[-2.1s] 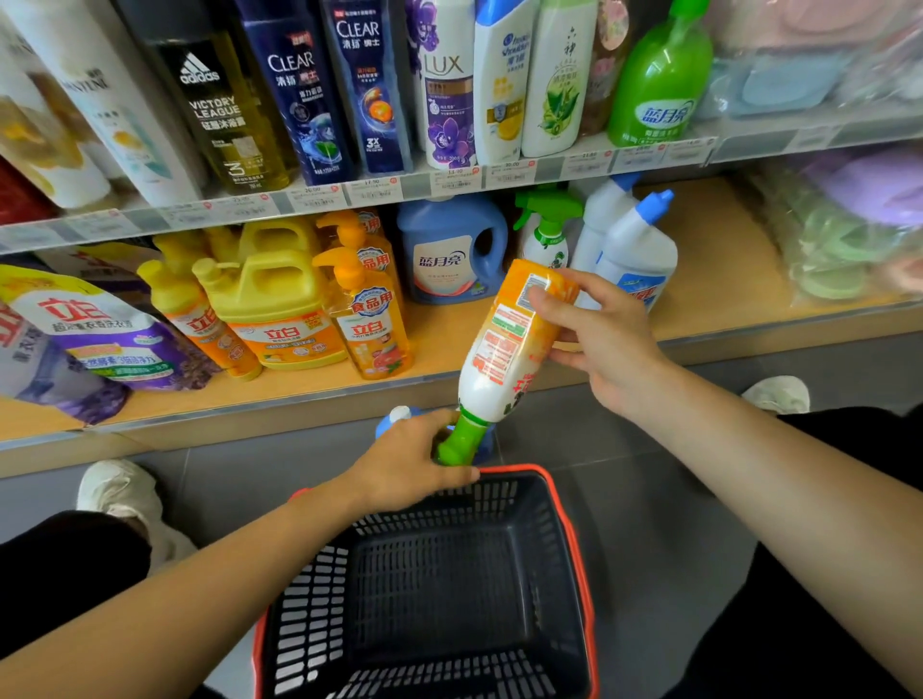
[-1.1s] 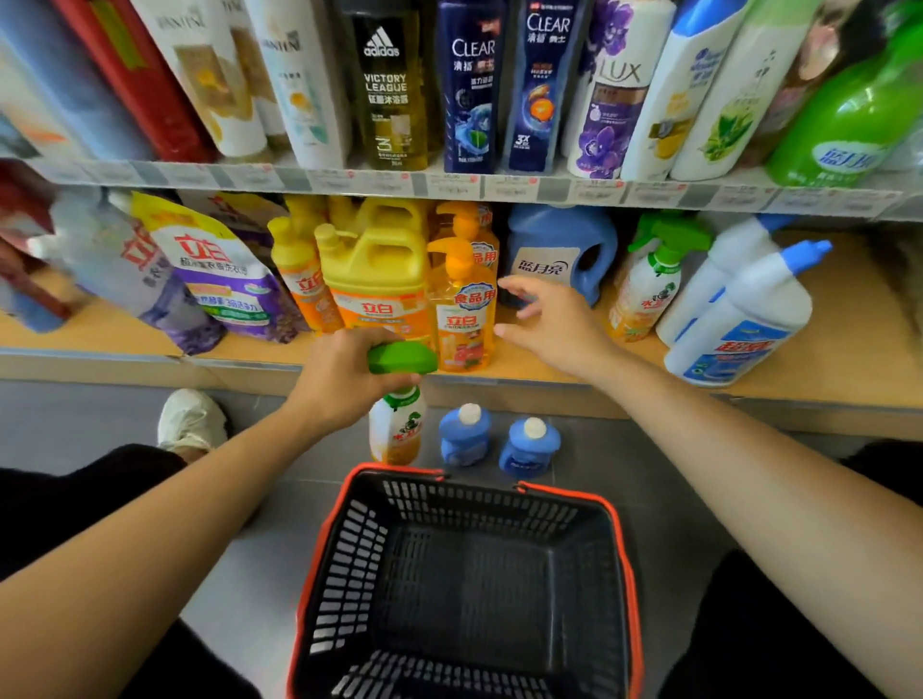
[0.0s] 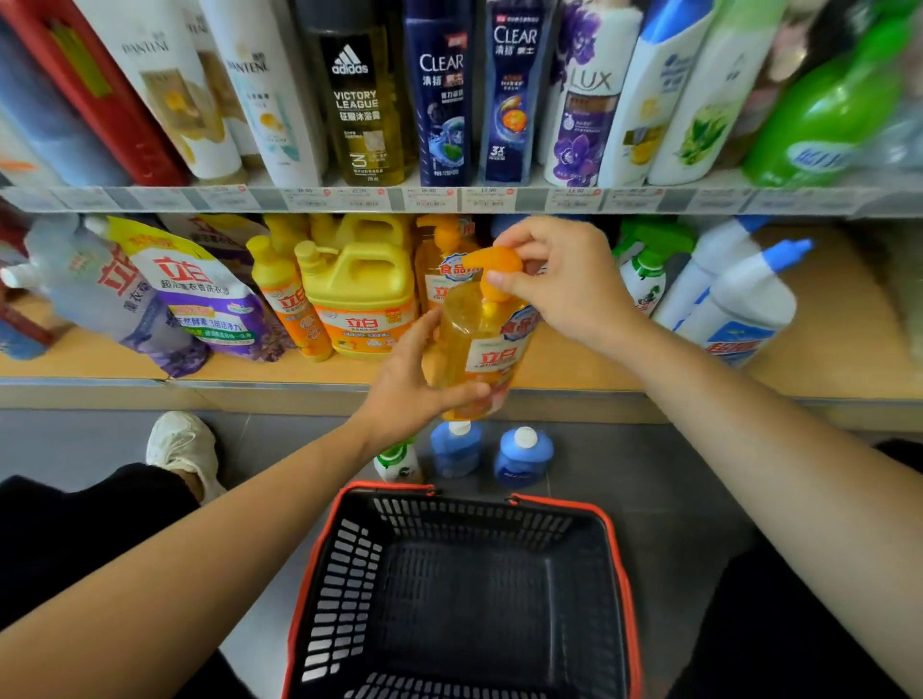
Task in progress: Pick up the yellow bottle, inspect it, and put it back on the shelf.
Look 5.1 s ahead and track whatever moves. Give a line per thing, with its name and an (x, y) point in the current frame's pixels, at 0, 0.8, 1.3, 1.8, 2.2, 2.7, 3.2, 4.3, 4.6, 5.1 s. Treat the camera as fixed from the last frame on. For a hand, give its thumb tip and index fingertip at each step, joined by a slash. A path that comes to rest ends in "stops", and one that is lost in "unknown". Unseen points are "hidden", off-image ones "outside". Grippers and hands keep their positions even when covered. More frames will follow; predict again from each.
orange dish soap pump bottle: (485, 343) (537, 463) (535, 454) (499, 444) (495, 439) (493, 442) (510, 458) (494, 432) (511, 403) (507, 335)
left hand: (485, 387)/(448, 315) (563, 482)/(544, 415) (558, 479)/(539, 406) (535, 474)/(493, 380) (523, 472)/(488, 378) (532, 466)/(497, 396) (537, 486)/(520, 420) (533, 450)/(501, 392) (519, 416)/(507, 360) (486, 331)/(465, 329)
right hand: (486, 277)/(492, 251) (585, 376)/(576, 345) (602, 346)/(577, 308) (566, 349)/(570, 351) (571, 371)/(559, 353) (568, 343)/(560, 333) (569, 393)/(560, 366) (564, 334)/(562, 305) (541, 432)/(531, 379) (547, 432)/(564, 376)

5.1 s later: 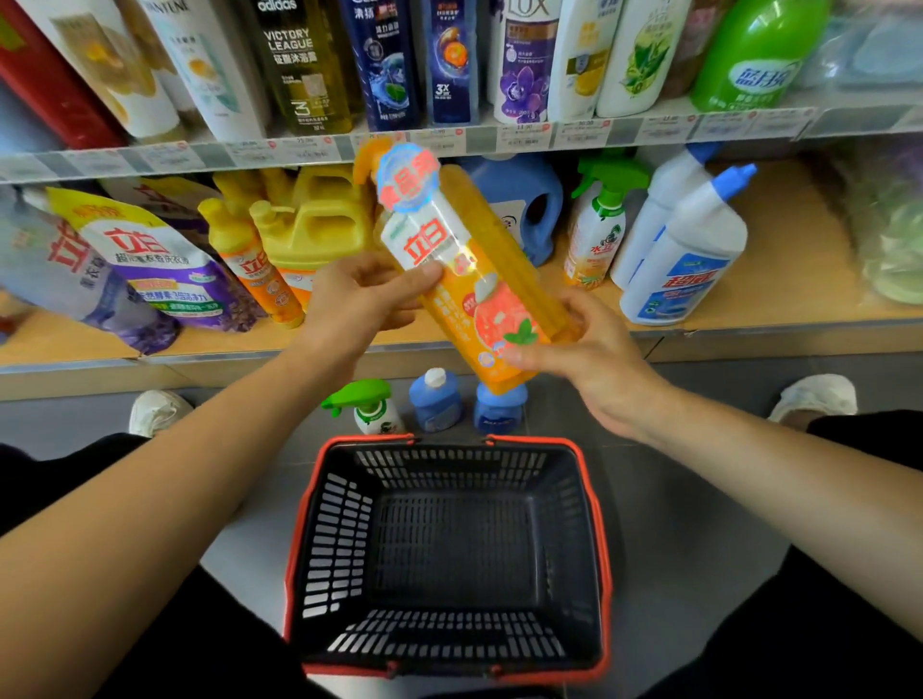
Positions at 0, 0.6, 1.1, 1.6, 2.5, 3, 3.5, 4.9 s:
orange dish soap pump bottle: (464, 274) (459, 332) (466, 319) (466, 309) (467, 304) (472, 301) (560, 295) (605, 393)
left hand: (442, 269)/(425, 272) (455, 382)/(457, 270) (478, 368)/(457, 280) (469, 364)/(447, 277) (472, 351)/(446, 270) (490, 322)/(455, 263) (576, 297)/(565, 276) (597, 374)/(606, 366)
right hand: (506, 361)/(524, 311) (491, 351)/(498, 271) (524, 311)/(518, 266) (534, 295)/(548, 286) (550, 291)/(516, 266) (569, 311)/(581, 254) (598, 371)/(613, 309) (641, 375)/(629, 365)

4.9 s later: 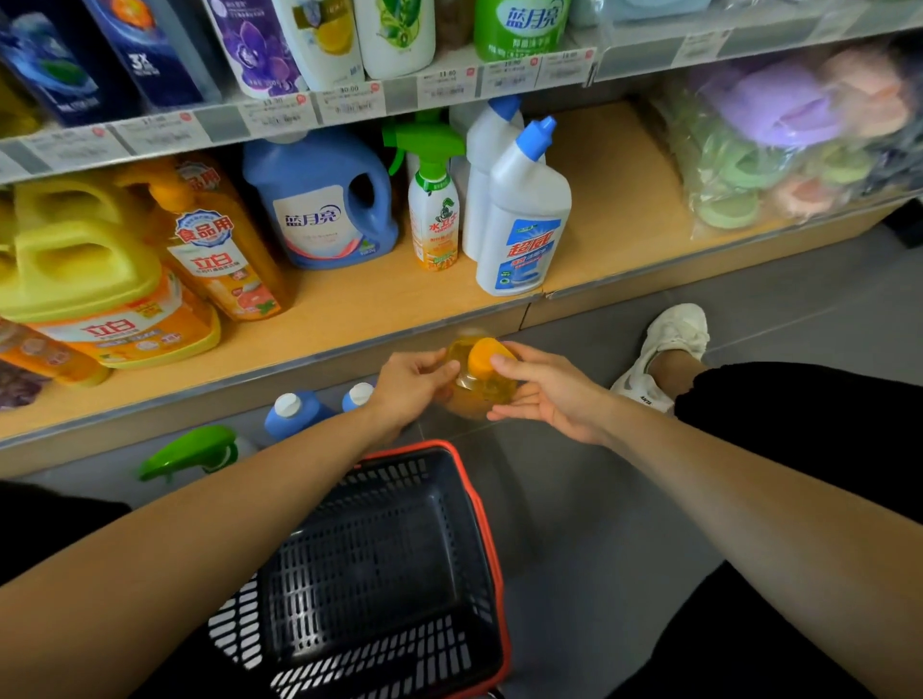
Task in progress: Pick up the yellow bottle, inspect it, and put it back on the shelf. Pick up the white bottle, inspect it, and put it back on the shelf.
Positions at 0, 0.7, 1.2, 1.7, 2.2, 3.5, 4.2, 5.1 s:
orange dish soap pump bottle: (475, 378) (466, 396) stops
white spray bottle with green trigger: (434, 209) (434, 209) (433, 199) (430, 219) (406, 319) (280, 456) (307, 409) (267, 399)
left hand: (456, 365)/(464, 354) (449, 393)/(449, 378) (451, 239)/(408, 198) (448, 245)/(416, 203) (420, 336)/(411, 297) (330, 442)/(341, 395) (282, 370)/(288, 340) (194, 336)/(213, 302)
right hand: (488, 363)/(483, 350) (476, 379)/(486, 375) (521, 230)/(563, 169) (526, 235)/(548, 164) (441, 314)/(438, 257) (265, 336)/(253, 329) (297, 312)/(302, 320) (298, 351)/(278, 279)

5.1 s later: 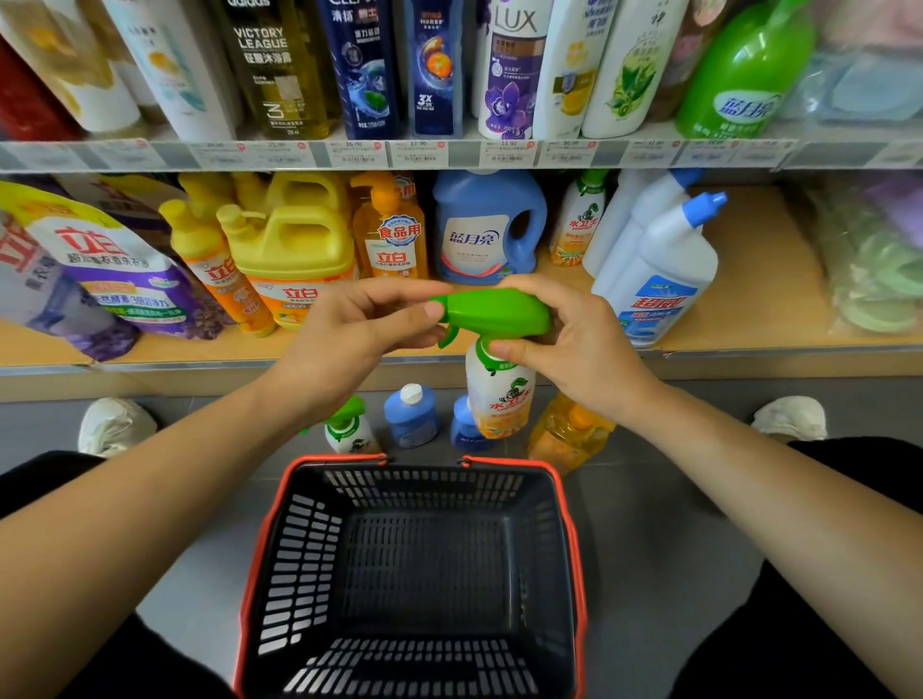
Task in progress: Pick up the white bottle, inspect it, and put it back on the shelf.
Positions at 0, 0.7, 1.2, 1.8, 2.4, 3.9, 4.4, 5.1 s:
white spray bottle with green trigger: (499, 375) (501, 422) (505, 427) (507, 408) (514, 337) (497, 356) (509, 349) (499, 339)
left hand: (434, 313)/(452, 290) (430, 323)/(434, 304) (442, 323)/(449, 309) (436, 317)/(455, 269) (497, 433)/(479, 367) (474, 316)/(468, 290) (459, 317)/(467, 271) (432, 419)/(424, 386)
right hand: (490, 345)/(492, 284) (498, 346)/(482, 293) (498, 351)/(481, 299) (509, 333)/(498, 283) (579, 259)/(588, 225) (488, 403)/(484, 301) (500, 363)/(505, 292) (537, 333)/(564, 292)

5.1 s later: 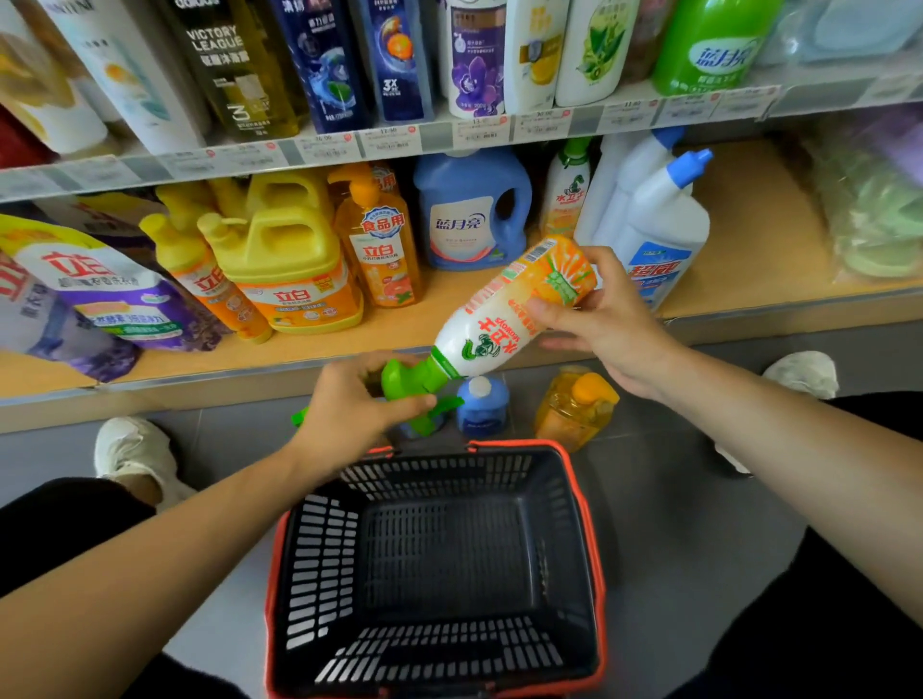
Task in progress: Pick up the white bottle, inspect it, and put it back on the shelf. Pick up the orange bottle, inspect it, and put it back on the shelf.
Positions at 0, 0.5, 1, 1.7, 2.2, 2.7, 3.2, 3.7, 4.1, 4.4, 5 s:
white spray bottle with green trigger: (495, 320) (406, 382) (414, 435) (420, 453) stops
orange dish soap pump bottle: (379, 242) (379, 242) (379, 242) (379, 242) (375, 237) (376, 251) (389, 267) (447, 328) (457, 399) (462, 429) (452, 398)
black shopping basket with red rim: (436, 568) (436, 567) (440, 598) stops
left hand: (432, 405)/(422, 373) (368, 377)/(359, 351) (410, 428)/(410, 395) (359, 399)/(352, 385) (356, 394)/(345, 391) (357, 394)/(345, 395) (367, 392)/(353, 387) (380, 355)/(388, 311) (445, 422)/(452, 382) (451, 463)/(466, 434) (438, 386)/(436, 359)
right hand: (529, 309)/(554, 265) (527, 470)/(498, 436) (518, 472)/(474, 467) (455, 418)/(450, 409) (374, 258)/(398, 196) (375, 265)/(406, 220) (381, 279)/(385, 215) (438, 361)/(414, 261) (483, 448)/(444, 350) (491, 467)/(448, 393) (463, 439)/(437, 347)

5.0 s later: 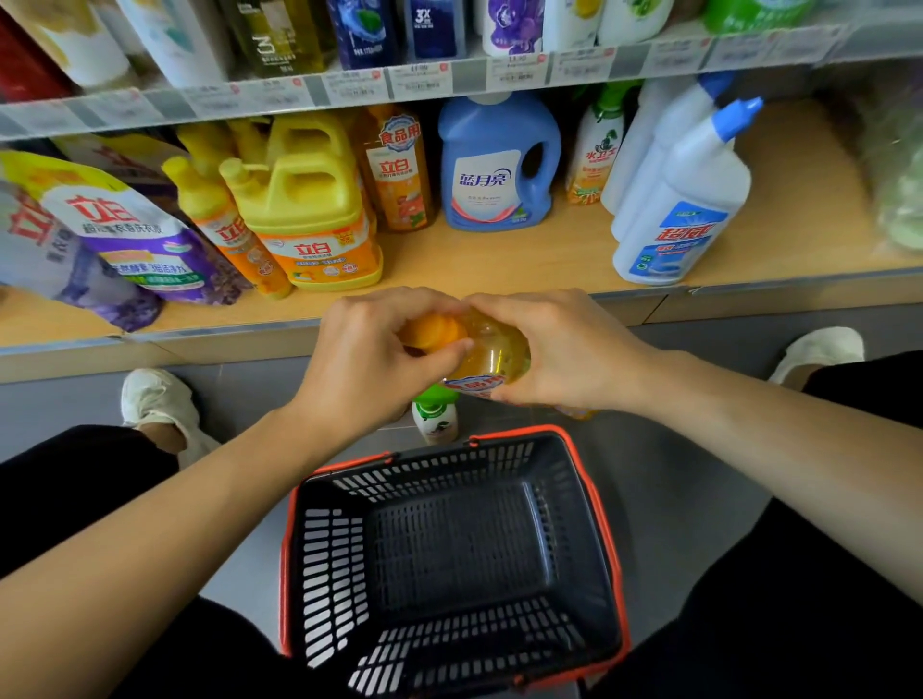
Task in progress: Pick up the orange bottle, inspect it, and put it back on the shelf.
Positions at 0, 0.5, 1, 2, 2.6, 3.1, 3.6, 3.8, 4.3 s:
orange dish soap pump bottle: (475, 353) (473, 351) (446, 363) (493, 355) (504, 355) (534, 306) (498, 270) (486, 275) (480, 297)
left hand: (463, 339)/(461, 312) (431, 311)/(428, 270) (452, 307)/(468, 312) (448, 334)/(449, 288) (447, 341)/(462, 275) (508, 411)/(493, 351) (464, 311)/(432, 235) (472, 306)/(439, 214) (506, 330)/(478, 224)
right hand: (485, 394)/(461, 302) (488, 385)/(466, 270) (458, 346)/(454, 295) (477, 340)/(467, 286) (498, 300)/(484, 273) (581, 198)/(578, 175) (607, 242)/(598, 237) (592, 259)/(586, 255) (490, 356)/(486, 256)

